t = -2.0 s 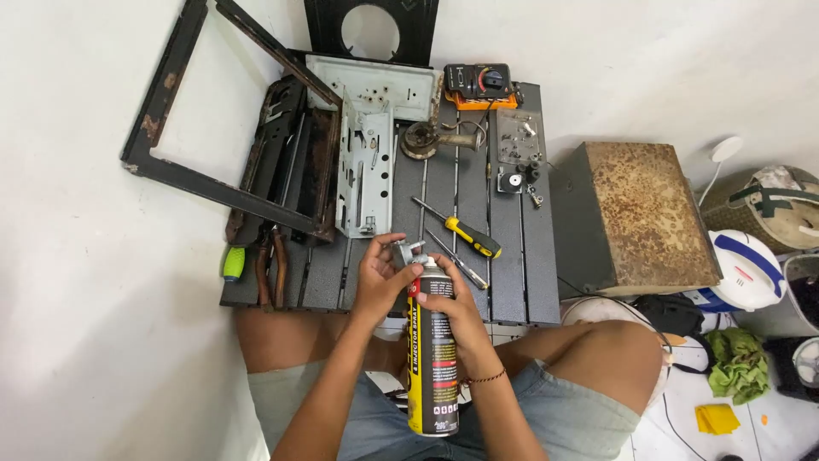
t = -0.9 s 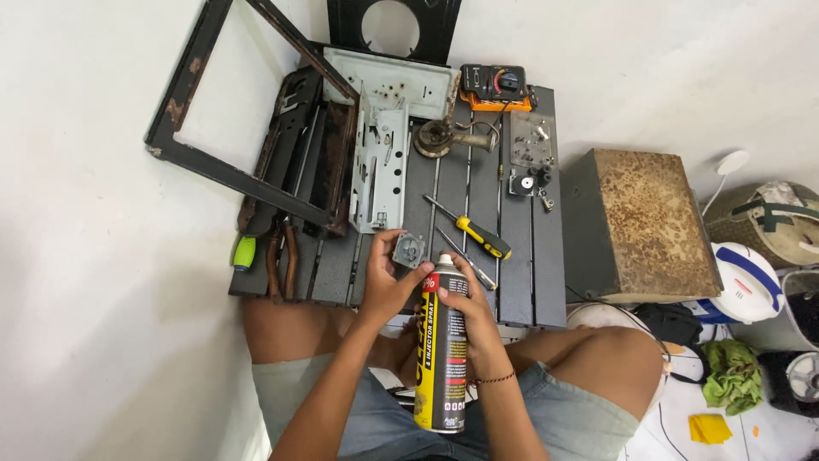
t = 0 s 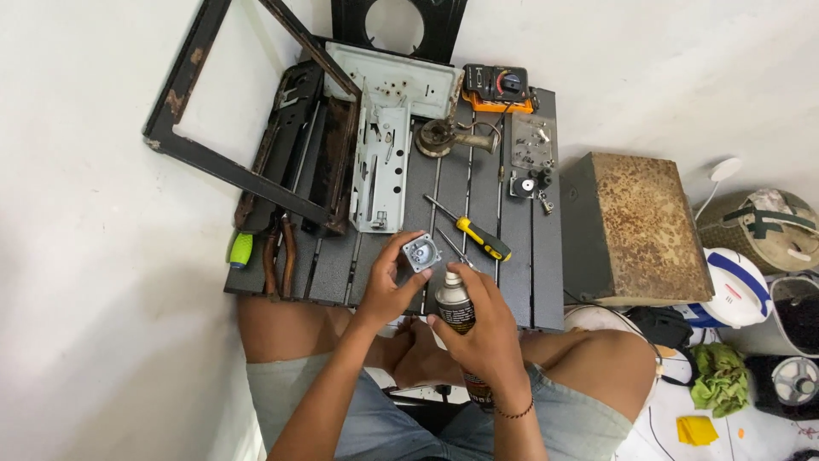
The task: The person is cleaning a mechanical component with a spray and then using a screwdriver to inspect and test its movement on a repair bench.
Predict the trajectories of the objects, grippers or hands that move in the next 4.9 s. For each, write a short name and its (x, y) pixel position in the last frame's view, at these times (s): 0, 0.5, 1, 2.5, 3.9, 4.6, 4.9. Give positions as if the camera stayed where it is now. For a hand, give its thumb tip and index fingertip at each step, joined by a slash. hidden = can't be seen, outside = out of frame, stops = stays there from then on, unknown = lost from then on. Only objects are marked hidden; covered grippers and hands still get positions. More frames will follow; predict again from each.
black and yellow spray can: (468, 341) (464, 351) (474, 353) (469, 363) (471, 363) (447, 364) (433, 351)
small grey metal valve body: (420, 254) (419, 275) (421, 294) (419, 299) (424, 272) (396, 243) (387, 243)
left hand: (427, 276)/(423, 234) (415, 295)/(431, 273) (424, 316)/(431, 303) (443, 325)/(414, 310) (419, 280)/(434, 274) (389, 247)/(398, 228) (358, 234)/(392, 232)
right hand: (434, 323)/(450, 267) (435, 332)/(444, 275) (444, 349)/(440, 291) (433, 358)/(425, 305) (446, 331)/(473, 279) (420, 335)/(441, 278) (414, 304)/(432, 255)

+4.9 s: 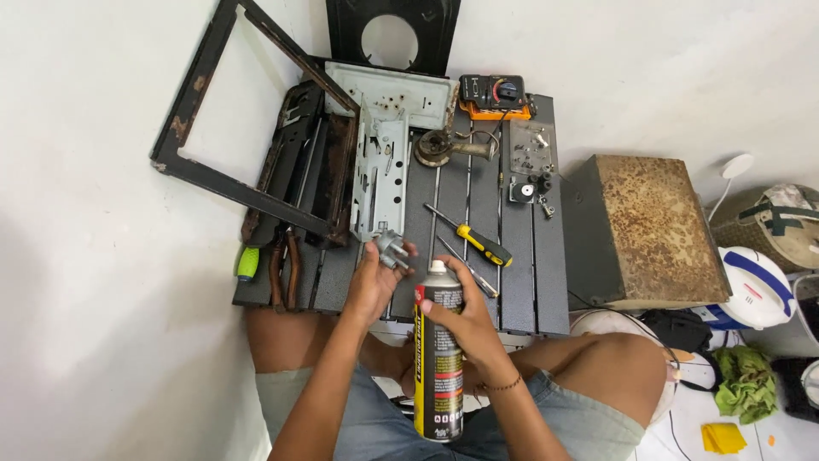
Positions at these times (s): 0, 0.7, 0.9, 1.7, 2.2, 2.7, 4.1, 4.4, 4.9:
black and yellow spray can: (439, 355) (421, 348) (420, 348) (417, 351) (418, 353) (415, 350) (440, 348) (457, 113) (382, 65)
small grey metal valve body: (392, 250) (392, 247) (397, 249) (396, 250) (395, 254) (396, 253) (400, 250) (401, 254) (408, 244)
left hand: (363, 241)/(396, 238) (380, 247)/(398, 239) (393, 246)/(402, 235) (389, 245)/(387, 236) (380, 254)/(401, 241) (386, 252)/(403, 245) (392, 253)/(399, 236) (402, 257)/(407, 237) (414, 250)/(418, 233)
right hand: (418, 308)/(436, 260) (410, 300)/(427, 256) (409, 302)/(426, 257) (398, 299)/(423, 257) (396, 298)/(416, 261) (401, 295)/(420, 258) (424, 292)/(436, 244) (410, 62)/outside unknown

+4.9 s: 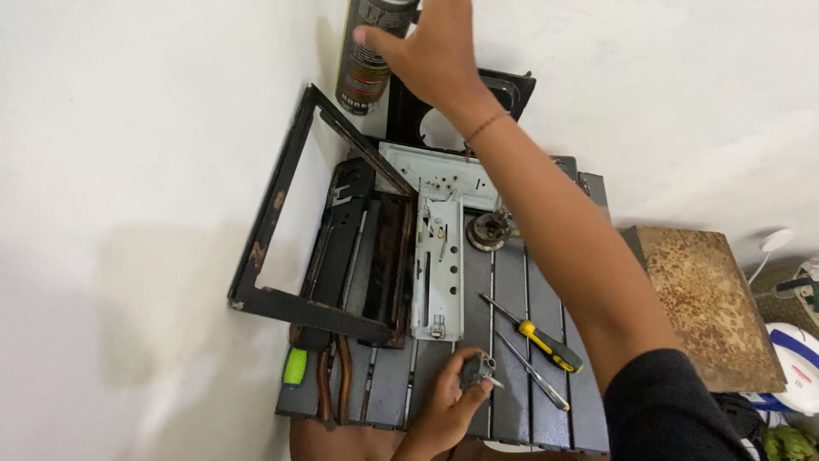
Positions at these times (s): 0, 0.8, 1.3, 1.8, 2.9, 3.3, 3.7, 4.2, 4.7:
black and yellow spray can: (459, 181) (366, 100) (360, 89) stops
small grey metal valve body: (479, 373) (485, 375) (472, 346) (494, 398) (557, 378) (634, 354) (597, 316) (590, 238) (557, 231)
left hand: (488, 385)/(487, 356) (495, 388)/(498, 360) (474, 367)/(479, 333) (494, 412)/(491, 368) (501, 402)/(489, 349) (500, 396)/(497, 365) (502, 394)/(500, 367) stops

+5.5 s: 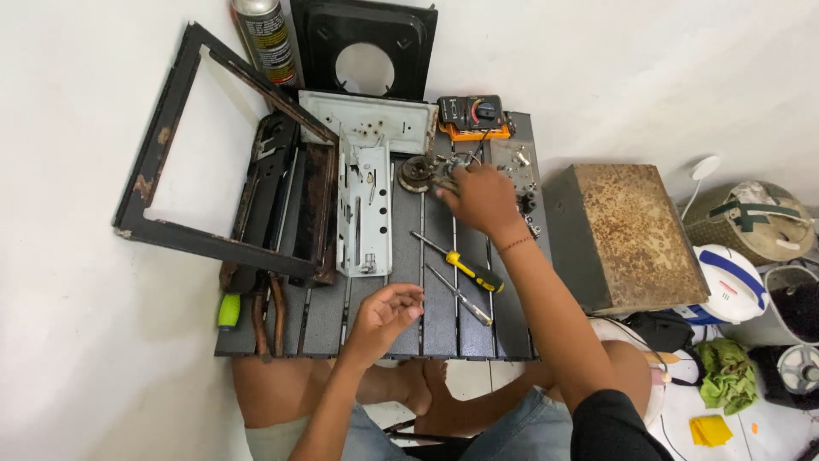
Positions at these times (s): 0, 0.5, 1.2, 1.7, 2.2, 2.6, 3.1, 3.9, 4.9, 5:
rusty round burner head with tube: (422, 175) (439, 199) (404, 297) (407, 294) (412, 300) (409, 299) (411, 302) (414, 307) stops
thin clear-handled screwdriver: (462, 298) (462, 298) (462, 298) (469, 298) (459, 322) (459, 323) (462, 326) (459, 333) (461, 323) (462, 321)
left hand: (420, 310)/(422, 291) (402, 303)/(413, 282) (380, 289)/(406, 295) (402, 299)/(406, 275) (404, 309)/(411, 291) (402, 308)/(409, 286) (408, 315)/(410, 293) (430, 332)/(416, 298) (429, 330)/(417, 301) (432, 333)/(419, 304)
right hand: (447, 189)/(458, 181) (450, 230)/(461, 245) (436, 328)/(427, 340) (474, 313)/(478, 308) (469, 335)/(468, 325) (468, 334)/(465, 325) (467, 334)/(467, 326) (462, 337)/(459, 338) (455, 321)/(452, 329) (456, 318)/(452, 325)

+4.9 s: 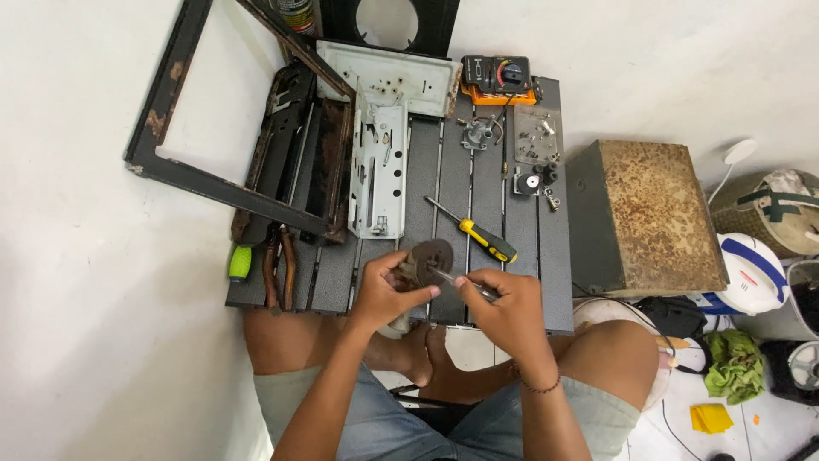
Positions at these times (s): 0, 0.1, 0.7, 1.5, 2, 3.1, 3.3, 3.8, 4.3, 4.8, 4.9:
rusty round burner head with tube: (426, 268) (425, 267) (422, 263) (424, 264) (423, 264) (409, 264) stops
thin clear-handled screwdriver: (468, 284) (470, 282) (462, 277) (464, 278) (472, 279) (461, 303) (457, 302) (467, 296) (476, 285) stops
left hand: (435, 289)/(426, 260) (439, 292)/(428, 264) (432, 284)/(426, 262) (430, 286)/(426, 260) (429, 284)/(424, 264) (408, 285)/(407, 246) (407, 286)/(407, 245) (414, 288)/(413, 250) (417, 290)/(414, 250) stops
right hand: (464, 279)/(459, 287) (465, 276)/(460, 283) (447, 275)/(446, 268) (448, 274)/(443, 271) (464, 278)/(458, 275) (451, 308)/(459, 299) (447, 308)/(456, 298) (454, 300)/(466, 294) (466, 286)/(478, 278) stops

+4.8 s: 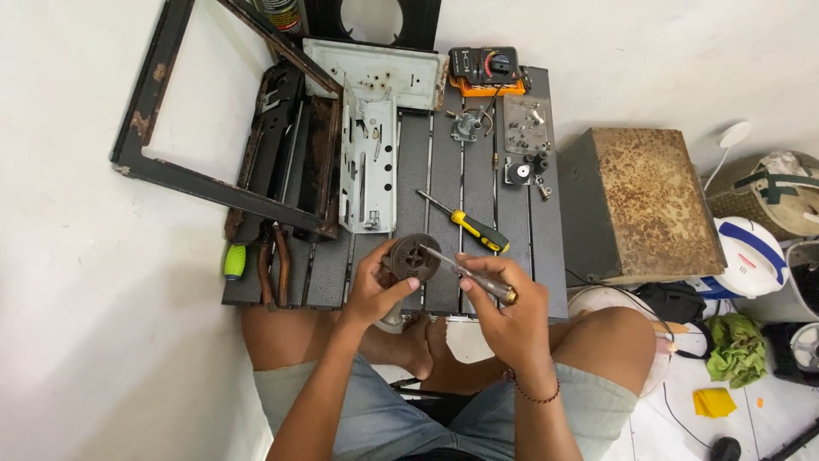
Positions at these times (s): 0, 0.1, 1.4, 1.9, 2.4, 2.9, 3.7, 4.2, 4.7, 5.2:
thin clear-handled screwdriver: (470, 273) (470, 273) (479, 257) (471, 271) (474, 271) (465, 271) (471, 279) (471, 278) (481, 287) (477, 287)
left hand: (417, 283)/(412, 246) (418, 282)/(412, 246) (430, 284)/(422, 256) stops
right hand: (459, 277)/(466, 270) (463, 280)/(468, 273) (481, 259)/(484, 260) (475, 277)/(473, 272) (474, 279)/(478, 269) (471, 272)/(478, 277) (471, 281)/(481, 275) (475, 284)/(475, 280) (482, 289)/(483, 285) (477, 291)/(477, 282)

